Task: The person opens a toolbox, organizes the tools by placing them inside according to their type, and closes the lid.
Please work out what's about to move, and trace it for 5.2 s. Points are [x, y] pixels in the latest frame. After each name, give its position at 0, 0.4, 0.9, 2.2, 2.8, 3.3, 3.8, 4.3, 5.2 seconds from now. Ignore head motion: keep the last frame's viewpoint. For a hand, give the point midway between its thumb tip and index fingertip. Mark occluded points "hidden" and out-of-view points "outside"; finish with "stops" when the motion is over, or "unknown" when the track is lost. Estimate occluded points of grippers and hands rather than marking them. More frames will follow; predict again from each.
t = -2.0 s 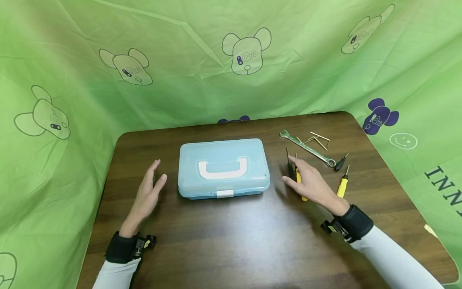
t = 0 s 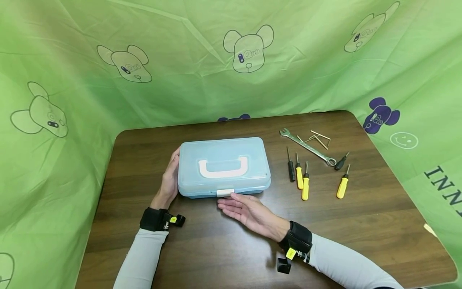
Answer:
right hand: [233, 196] [232, 194] [233, 193] [233, 198] [234, 199] [233, 206] [237, 208] [245, 208] [270, 171]

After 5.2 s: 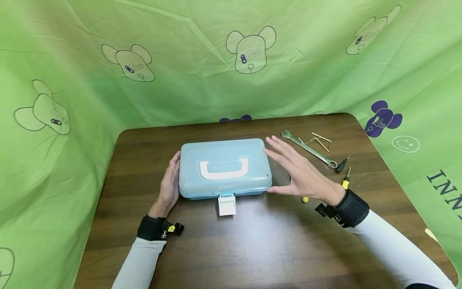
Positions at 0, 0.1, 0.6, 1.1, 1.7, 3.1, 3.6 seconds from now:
light blue toolbox with translucent lid: [225, 168] [225, 168] [225, 168] [225, 167] [225, 166] [224, 154] [223, 150]
right hand: [270, 171] [268, 171] [257, 175] [256, 175] [255, 165] [257, 114] [257, 97]

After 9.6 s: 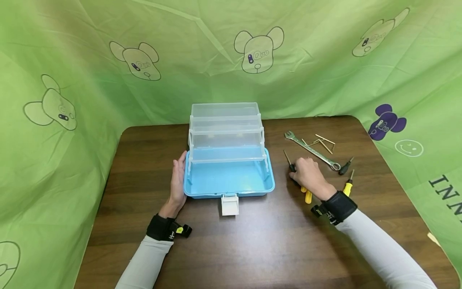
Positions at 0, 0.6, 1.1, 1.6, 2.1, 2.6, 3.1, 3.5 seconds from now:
long black-handled screwdriver: [292, 168] [292, 168] [293, 162] [296, 149] [297, 133] [289, 114] [275, 101] [259, 99]
right hand: [300, 175] [301, 174] [301, 166] [305, 151] [304, 134] [297, 115] [284, 101] [267, 99]

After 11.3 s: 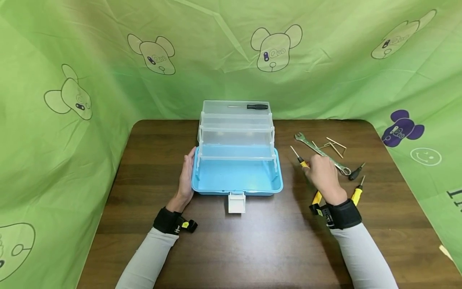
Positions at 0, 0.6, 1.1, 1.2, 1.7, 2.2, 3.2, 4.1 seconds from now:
yellow-handled screwdriver: [304, 164] [298, 150] [283, 139] [279, 137] [259, 138] [250, 142] stops
right hand: [315, 171] [305, 149] [288, 137] [285, 136] [264, 139] [256, 142] [257, 142] [260, 143]

